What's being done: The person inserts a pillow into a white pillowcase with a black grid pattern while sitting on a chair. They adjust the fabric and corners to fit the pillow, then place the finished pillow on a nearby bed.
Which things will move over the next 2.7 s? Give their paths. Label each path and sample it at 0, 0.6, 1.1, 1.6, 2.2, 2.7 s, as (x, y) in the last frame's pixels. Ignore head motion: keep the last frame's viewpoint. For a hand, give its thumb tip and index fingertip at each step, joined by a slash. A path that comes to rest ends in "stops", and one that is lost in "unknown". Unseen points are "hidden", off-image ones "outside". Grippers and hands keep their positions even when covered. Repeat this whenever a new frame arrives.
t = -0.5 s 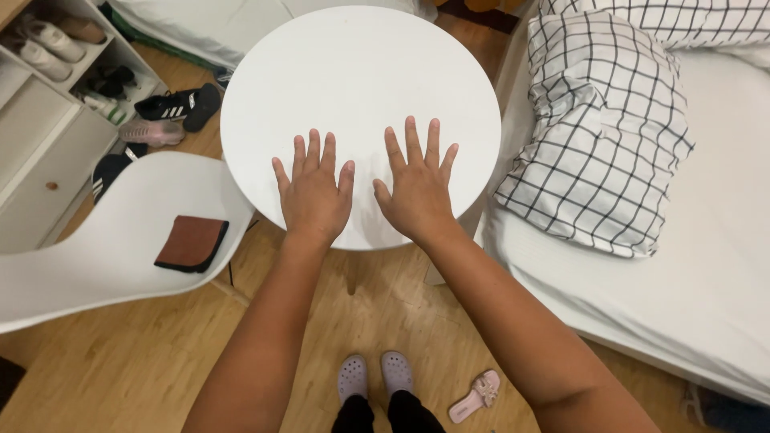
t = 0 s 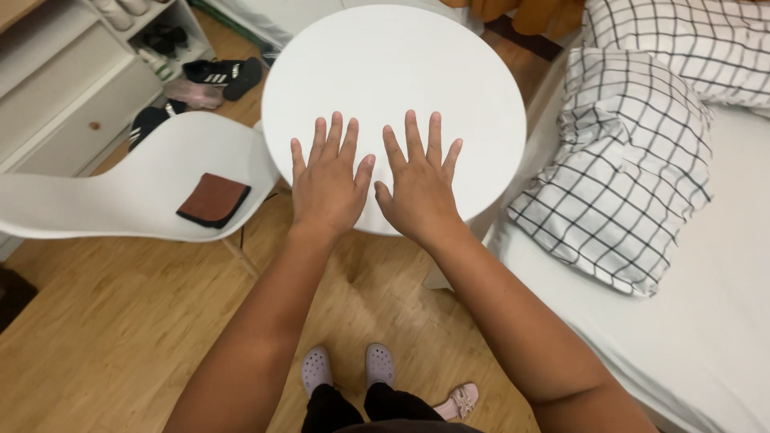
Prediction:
left hand: (370, 158)/(351, 122) (188, 151)/(164, 109) (70, 131)/(39, 83) (11, 56)/outside outside outside
right hand: (378, 190)/(389, 131) (218, 181)/(221, 118) (100, 155)/(117, 93) (43, 69)/(55, 5) outside outside

